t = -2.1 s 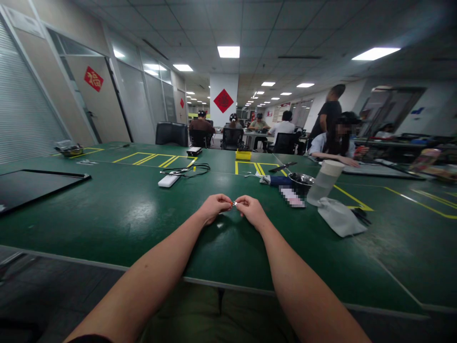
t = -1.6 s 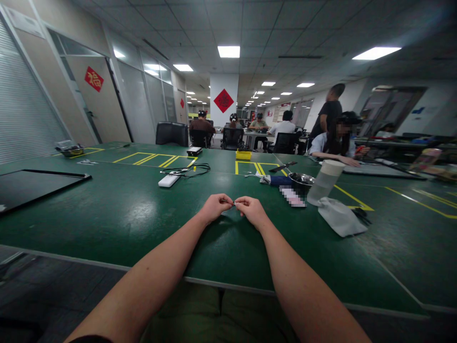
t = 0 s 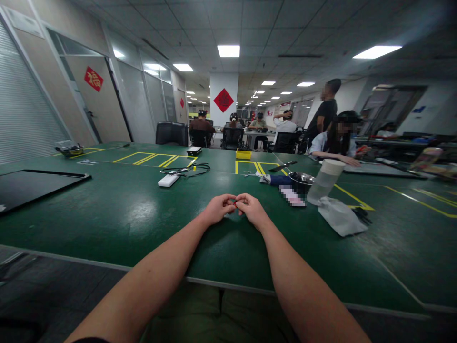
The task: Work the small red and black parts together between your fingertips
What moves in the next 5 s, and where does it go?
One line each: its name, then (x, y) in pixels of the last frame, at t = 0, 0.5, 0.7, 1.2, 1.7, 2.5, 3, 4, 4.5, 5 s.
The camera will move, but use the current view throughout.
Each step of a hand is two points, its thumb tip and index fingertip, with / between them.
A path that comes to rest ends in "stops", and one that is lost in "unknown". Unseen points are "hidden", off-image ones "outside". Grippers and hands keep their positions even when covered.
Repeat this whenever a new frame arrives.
left hand: (236, 209)/(238, 201) (235, 206)/(235, 199) (235, 205)/(236, 199) (236, 205)/(235, 200) (233, 201)/(235, 199) (232, 206)/(233, 202) (232, 206)/(232, 203) (244, 218)/(244, 213) (183, 205)/(180, 208) (84, 214)/(80, 220)
right hand: (237, 203)/(235, 201) (248, 191)/(234, 198) (252, 191)/(235, 198) (250, 191)/(234, 197) (238, 200)/(236, 200) (235, 211)/(234, 204) (235, 211)/(235, 205) (249, 194)/(247, 194) (242, 200)/(240, 200) (239, 203)/(237, 203)

